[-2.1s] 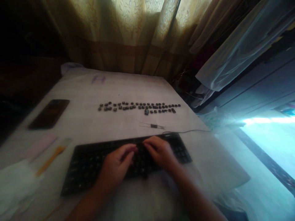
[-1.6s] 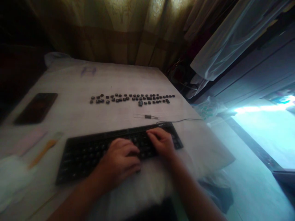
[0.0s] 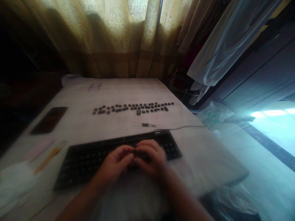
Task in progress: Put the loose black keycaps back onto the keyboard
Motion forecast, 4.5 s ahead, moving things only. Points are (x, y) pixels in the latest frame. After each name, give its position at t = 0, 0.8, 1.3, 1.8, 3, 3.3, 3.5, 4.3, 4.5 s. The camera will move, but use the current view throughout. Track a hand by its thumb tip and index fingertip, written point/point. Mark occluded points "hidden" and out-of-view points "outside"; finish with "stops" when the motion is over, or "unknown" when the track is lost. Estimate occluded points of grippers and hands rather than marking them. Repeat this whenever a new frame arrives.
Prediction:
small black keycap: (136, 153) (131, 158) (136, 147) (134, 147) stops
left hand: (136, 154)/(133, 151) (134, 165)/(132, 165) (115, 154)/(116, 150) (99, 147)/(101, 146) (99, 148)/(102, 148) (99, 148)/(102, 147) (98, 148)/(101, 147) (96, 147)/(99, 147) (95, 147)/(99, 146)
right hand: (136, 157)/(134, 149) (135, 162)/(127, 157) (139, 149)/(134, 145) (137, 149)/(133, 146) (136, 147)/(135, 149) (137, 147)/(134, 147) (139, 148)/(135, 148) (138, 149)/(132, 146) (138, 149)/(132, 146)

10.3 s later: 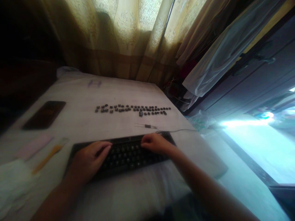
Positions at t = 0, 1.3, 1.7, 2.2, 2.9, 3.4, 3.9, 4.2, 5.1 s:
left hand: (110, 147)/(111, 146) (110, 147)/(111, 146) (109, 147)/(111, 146) (110, 147)/(110, 145) (114, 163)/(115, 141) (112, 160)/(114, 142) (127, 123)/(126, 125) (134, 113)/(135, 110) (141, 116)/(139, 112)
right hand: (143, 145)/(140, 144) (144, 148)/(138, 146) (144, 147)/(138, 146) (150, 149)/(141, 148) (171, 130)/(166, 127) (167, 128)/(163, 127) (166, 121)/(163, 119) stops

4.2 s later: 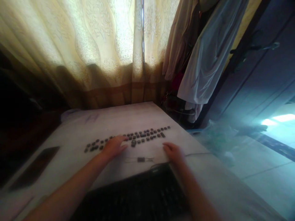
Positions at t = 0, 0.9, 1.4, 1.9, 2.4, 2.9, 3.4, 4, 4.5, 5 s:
large black keycap: (134, 143) (134, 143) (133, 143) (133, 186) (137, 198) (135, 201) (136, 200) (134, 200) (134, 199) (132, 201)
left hand: (125, 145)/(127, 141) (134, 146)/(133, 141) (135, 147)/(133, 142) (135, 193)/(137, 178) (137, 208)/(139, 190) (137, 209)/(137, 196) (134, 206)/(139, 197) (132, 206)/(137, 199) (130, 207)/(136, 201) (129, 206)/(134, 201)

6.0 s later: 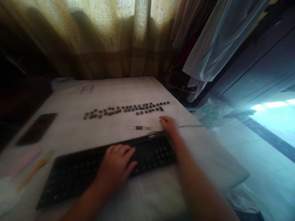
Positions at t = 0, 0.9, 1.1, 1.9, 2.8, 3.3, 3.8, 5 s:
small black keycap: (137, 114) (137, 114) (137, 114) (137, 114) (137, 114) (137, 114) (137, 113) (134, 144)
left hand: (132, 161)/(135, 150) (131, 157)/(132, 147) (119, 151)/(119, 146) (113, 172)/(114, 150) (115, 177)/(116, 152) (113, 172)/(113, 148) (114, 173)/(114, 148) (114, 174)/(114, 149)
right hand: (161, 119)/(158, 118) (162, 119)/(158, 118) (161, 120)/(159, 118) (161, 121)/(159, 119) (159, 120)/(156, 118) (139, 114)/(136, 112) (137, 115)/(136, 115) (138, 146)/(132, 144)

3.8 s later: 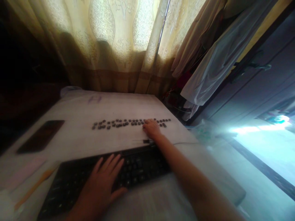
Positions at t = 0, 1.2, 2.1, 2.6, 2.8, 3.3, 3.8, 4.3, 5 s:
small black keycap: (144, 127) (144, 157) (144, 158) (144, 157) (144, 158) hidden hidden hidden hidden
small black keycap: (148, 127) (148, 127) (148, 127) (148, 127) (148, 127) (148, 127) (148, 127) (148, 131) (150, 156)
right hand: (144, 129)/(142, 128) (148, 160)/(143, 157) (147, 160)/(142, 158) (146, 159)/(141, 158) (152, 151)/(149, 150) (160, 135)/(158, 135) (149, 127)/(147, 127) (148, 130)/(148, 131) (151, 159)/(148, 156)

